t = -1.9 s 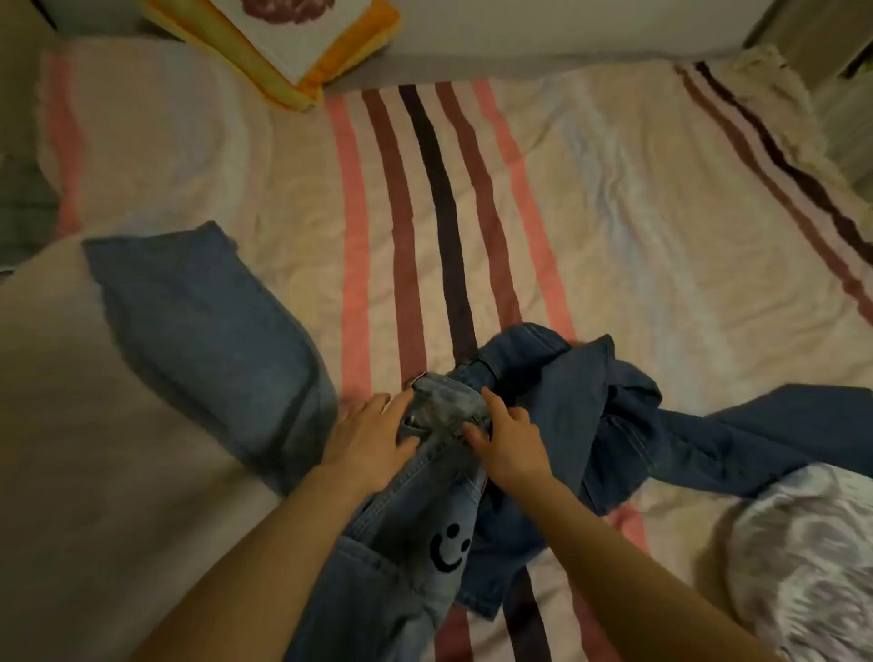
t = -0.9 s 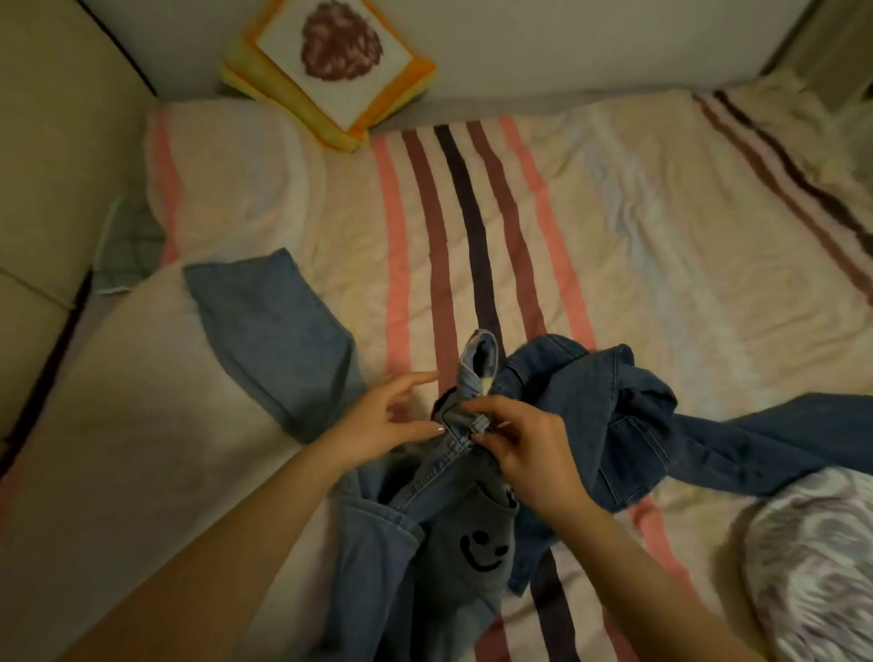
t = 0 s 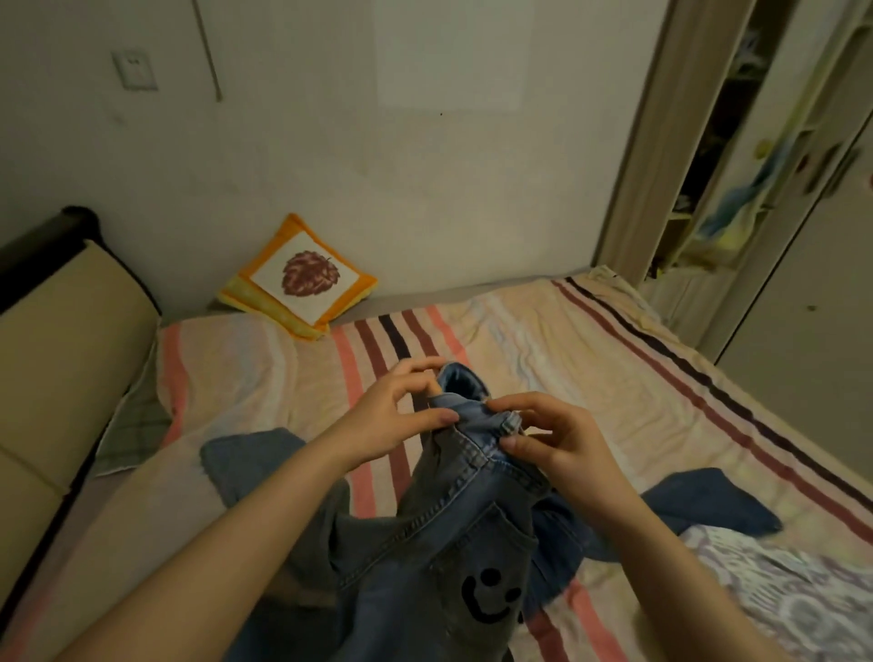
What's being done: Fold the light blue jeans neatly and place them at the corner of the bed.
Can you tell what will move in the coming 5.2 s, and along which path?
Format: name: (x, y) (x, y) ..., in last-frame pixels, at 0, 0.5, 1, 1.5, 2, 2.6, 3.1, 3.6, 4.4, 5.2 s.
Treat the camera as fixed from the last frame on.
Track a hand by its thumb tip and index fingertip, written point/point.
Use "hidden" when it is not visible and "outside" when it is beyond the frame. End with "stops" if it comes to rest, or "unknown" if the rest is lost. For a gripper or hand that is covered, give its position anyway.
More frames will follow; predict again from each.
light blue jeans: (430, 546) outside outside outside hidden hidden hidden hidden hidden (362, 489)
left hand: (457, 411)/(450, 415) (314, 483)/(318, 473) unknown
right hand: (497, 437)/(486, 408) (384, 553)/(393, 454) outside/(169, 559) outside/(185, 611) unknown

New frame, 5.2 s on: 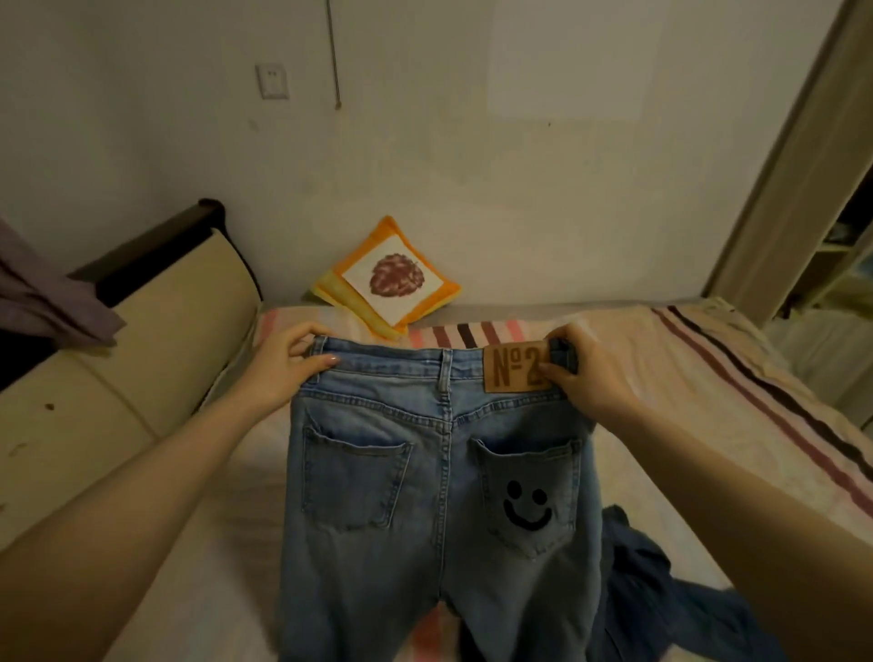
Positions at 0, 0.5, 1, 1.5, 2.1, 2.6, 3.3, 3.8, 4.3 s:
light blue jeans: (443, 519) (439, 477) (442, 507) (443, 515) (417, 522) (413, 523) (494, 532) (492, 531) (498, 513)
left hand: (339, 358)/(339, 347) (381, 390)/(379, 375) (411, 426)/(401, 405) (409, 479)/(397, 451) (364, 527)/(344, 511) (373, 534)/(357, 513) (516, 554)/(502, 522) (477, 471)/(466, 448) (487, 459)/(478, 428)
right hand: (544, 362)/(551, 344) (498, 393)/(501, 382) (499, 436)/(505, 411) (463, 477)/(470, 448) (373, 464)/(377, 444) (397, 460)/(388, 454) (540, 495)/(537, 479) (503, 467)/(511, 452) (511, 452)/(516, 429)

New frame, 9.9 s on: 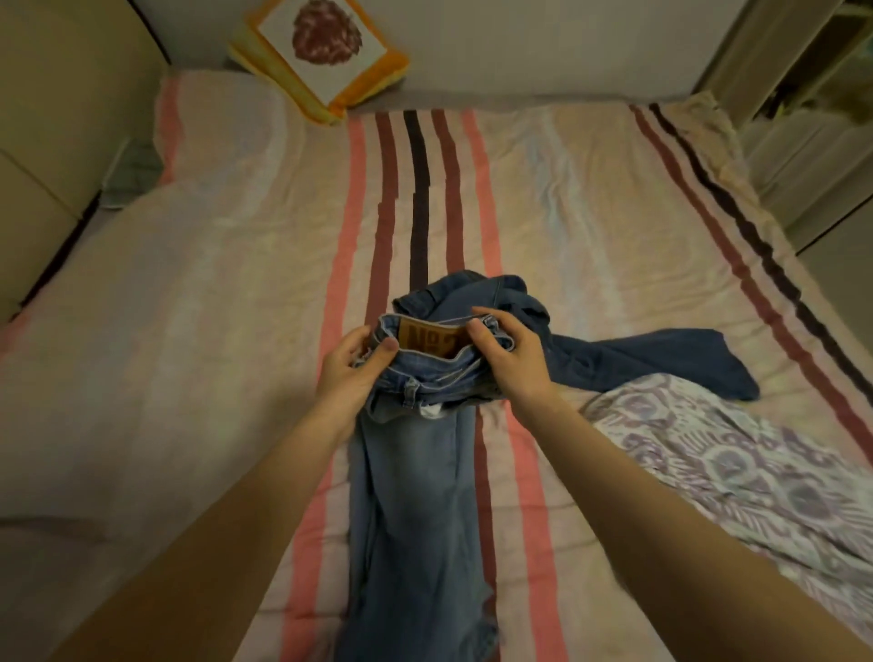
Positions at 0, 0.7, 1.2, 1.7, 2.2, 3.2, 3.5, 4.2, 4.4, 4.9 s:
light blue jeans: (423, 471) (419, 503) (416, 527) (414, 536) (414, 520) (415, 545) (415, 552) (414, 561) (416, 544) (417, 519)
left hand: (395, 336)/(396, 331) (403, 501)/(395, 498) (385, 564)/(377, 547) (360, 583)/(344, 545) (386, 581)/(342, 524) (382, 628)/(343, 558) outside/(361, 591) (392, 509)/(364, 445) (395, 475)/(373, 412) (390, 441)/(370, 390)
right hand: (469, 322)/(468, 312) (456, 487)/(450, 497) (452, 523)/(456, 552) (462, 574)/(471, 550) (435, 581)/(466, 531) outside/(483, 571) outside/(471, 599) (432, 501)/(457, 437) (439, 452)/(450, 401) (440, 438)/(443, 409)

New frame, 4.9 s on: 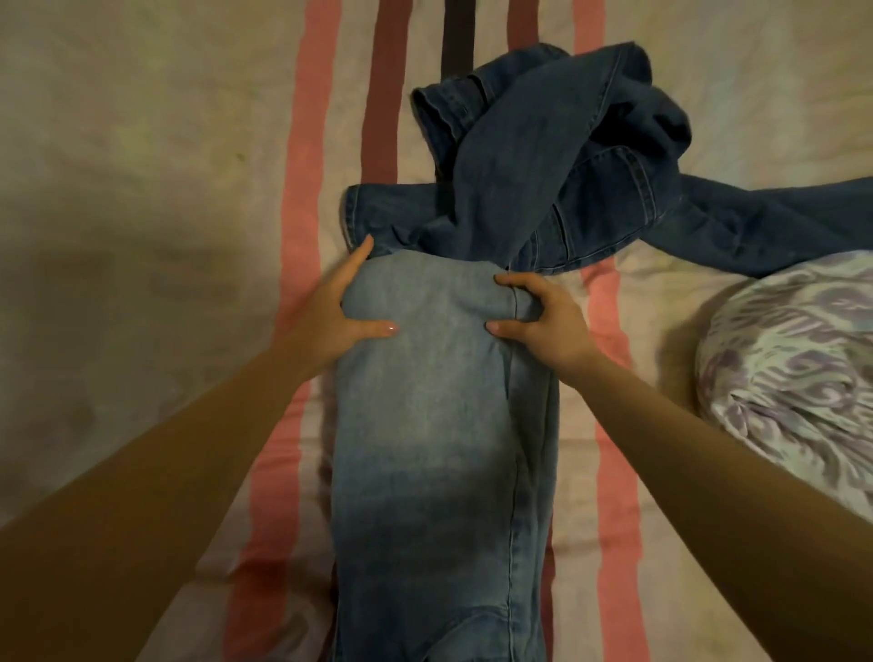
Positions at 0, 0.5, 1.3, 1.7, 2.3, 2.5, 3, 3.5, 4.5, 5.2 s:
light blue jeans: (443, 450) (438, 326) (434, 454) (444, 487) (449, 498) (444, 493) (455, 502) (451, 504) (455, 500) (443, 486)
left hand: (403, 327)/(371, 237) (388, 88)/outside (360, 358)/(366, 323) (370, 584)/(369, 546) (358, 540)/(328, 495) (356, 516)/(326, 471) (365, 544)/(335, 500) (376, 546)/(334, 506) (448, 554)/(422, 408) (408, 566)/(407, 421)
right hand: (488, 327)/(495, 279) (517, 99)/(609, 2) (556, 376)/(552, 356) (525, 563)/(523, 541) (532, 535)/(550, 486) (507, 505)/(536, 455) (552, 535)/(558, 558) (513, 530)/(523, 538) (427, 575)/(481, 419) (430, 567)/(478, 432)

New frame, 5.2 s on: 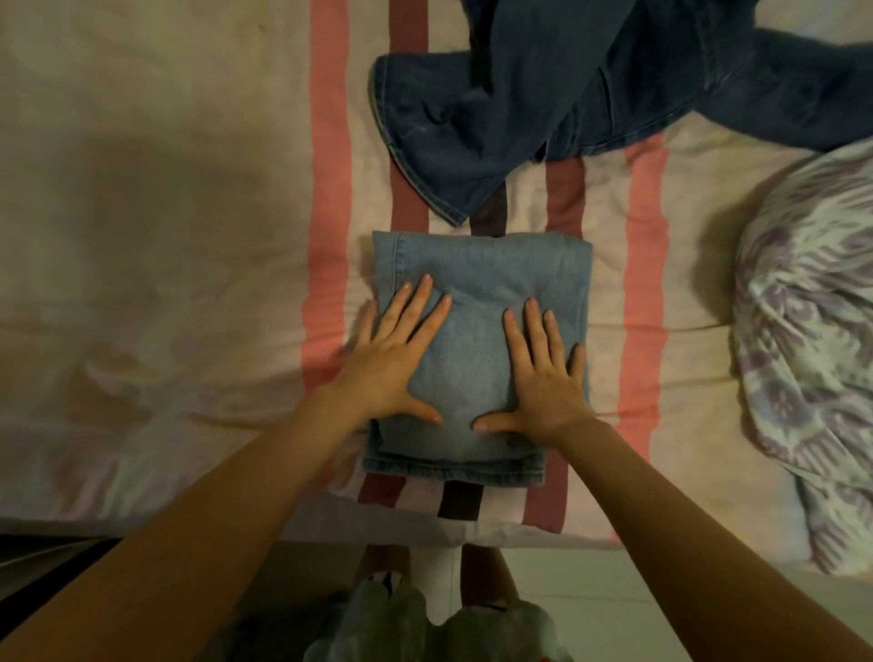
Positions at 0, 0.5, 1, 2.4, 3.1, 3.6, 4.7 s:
light blue jeans: (477, 355) (477, 351) (468, 449) hidden hidden hidden hidden
left hand: (446, 422)/(445, 295) (447, 400)/(409, 292) (427, 476)/(419, 356) unknown
right hand: (465, 423)/(512, 308) (487, 391)/(544, 284) (495, 463)/(554, 352) unknown

